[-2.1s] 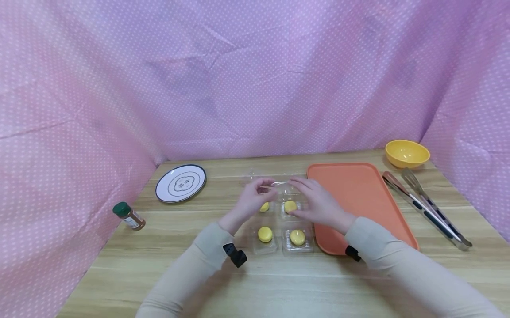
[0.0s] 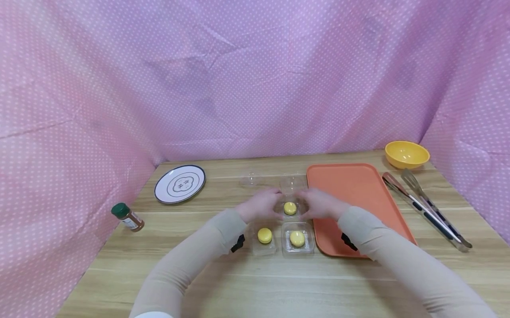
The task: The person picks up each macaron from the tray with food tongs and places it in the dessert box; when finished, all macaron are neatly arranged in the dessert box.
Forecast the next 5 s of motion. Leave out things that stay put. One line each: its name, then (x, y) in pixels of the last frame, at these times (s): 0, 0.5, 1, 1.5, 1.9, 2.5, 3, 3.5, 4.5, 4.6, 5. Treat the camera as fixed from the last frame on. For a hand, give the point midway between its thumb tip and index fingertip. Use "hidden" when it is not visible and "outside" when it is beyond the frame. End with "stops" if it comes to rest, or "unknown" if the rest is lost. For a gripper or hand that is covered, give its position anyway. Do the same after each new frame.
clear plastic dessert box lid: (252, 178) (252, 178) (252, 178) (252, 178) (252, 178) (252, 178) (252, 180) (251, 181) (246, 185) (245, 185) (241, 187)
left hand: (284, 210) (283, 211) (283, 211) (282, 208) (273, 198) (255, 186) (258, 186) (260, 188) (246, 187) (244, 187) (239, 187)
right hand: (293, 210) (293, 211) (293, 210) (294, 208) (294, 207) (293, 210) (290, 216) (289, 218) stops

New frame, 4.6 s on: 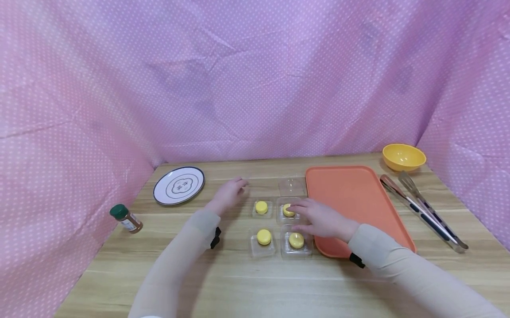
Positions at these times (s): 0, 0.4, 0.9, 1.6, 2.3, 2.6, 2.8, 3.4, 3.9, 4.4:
clear plastic dessert box lid: (245, 186) (241, 188) (238, 186) (250, 185) (266, 187) (268, 191) (269, 195) (266, 215) (263, 232) (263, 237)
left hand: (244, 188) (238, 189) (233, 185) (244, 183) (259, 185) (261, 189) (263, 196) (255, 216) (252, 231) (253, 240)
right hand: (288, 222) (288, 222) (287, 220) (277, 203) (272, 195) (273, 197) (275, 201) (271, 217) (264, 231) (267, 240)

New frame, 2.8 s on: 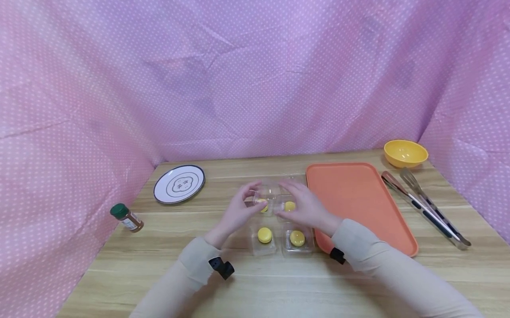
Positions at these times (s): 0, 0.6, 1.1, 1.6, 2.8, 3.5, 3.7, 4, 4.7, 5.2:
clear plastic dessert box lid: (269, 193) (266, 214) (263, 231) (263, 235) stops
left hand: (263, 194) (255, 214) (252, 229) (253, 239) stops
right hand: (275, 199) (271, 215) (264, 230) (267, 239) (267, 242) (266, 247) (266, 249) (265, 248) (268, 227) (292, 189)

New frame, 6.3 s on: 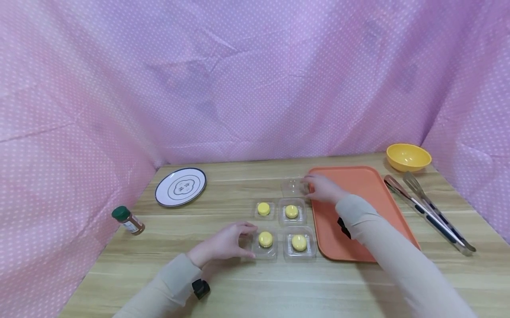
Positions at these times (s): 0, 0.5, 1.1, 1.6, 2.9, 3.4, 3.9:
clear plastic dessert box lid: (295, 186) (295, 186) (294, 186) (295, 186) (287, 180) (279, 186) (274, 189)
left hand: (255, 245) (254, 245) (255, 245) (255, 244) (265, 192) (271, 196) (269, 198)
right hand: (302, 190) (300, 191) (298, 194) (299, 191) (292, 176) (285, 180) (281, 184)

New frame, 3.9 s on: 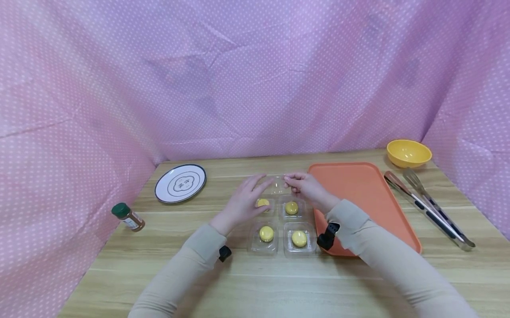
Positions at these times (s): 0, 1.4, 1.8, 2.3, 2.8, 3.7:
clear plastic dessert box lid: (275, 185) (263, 198) (263, 199) (263, 203) stops
left hand: (270, 194) (256, 201) (256, 201) (256, 203) stops
right hand: (281, 180) (269, 199) (266, 200) (268, 205) (267, 208) (268, 210)

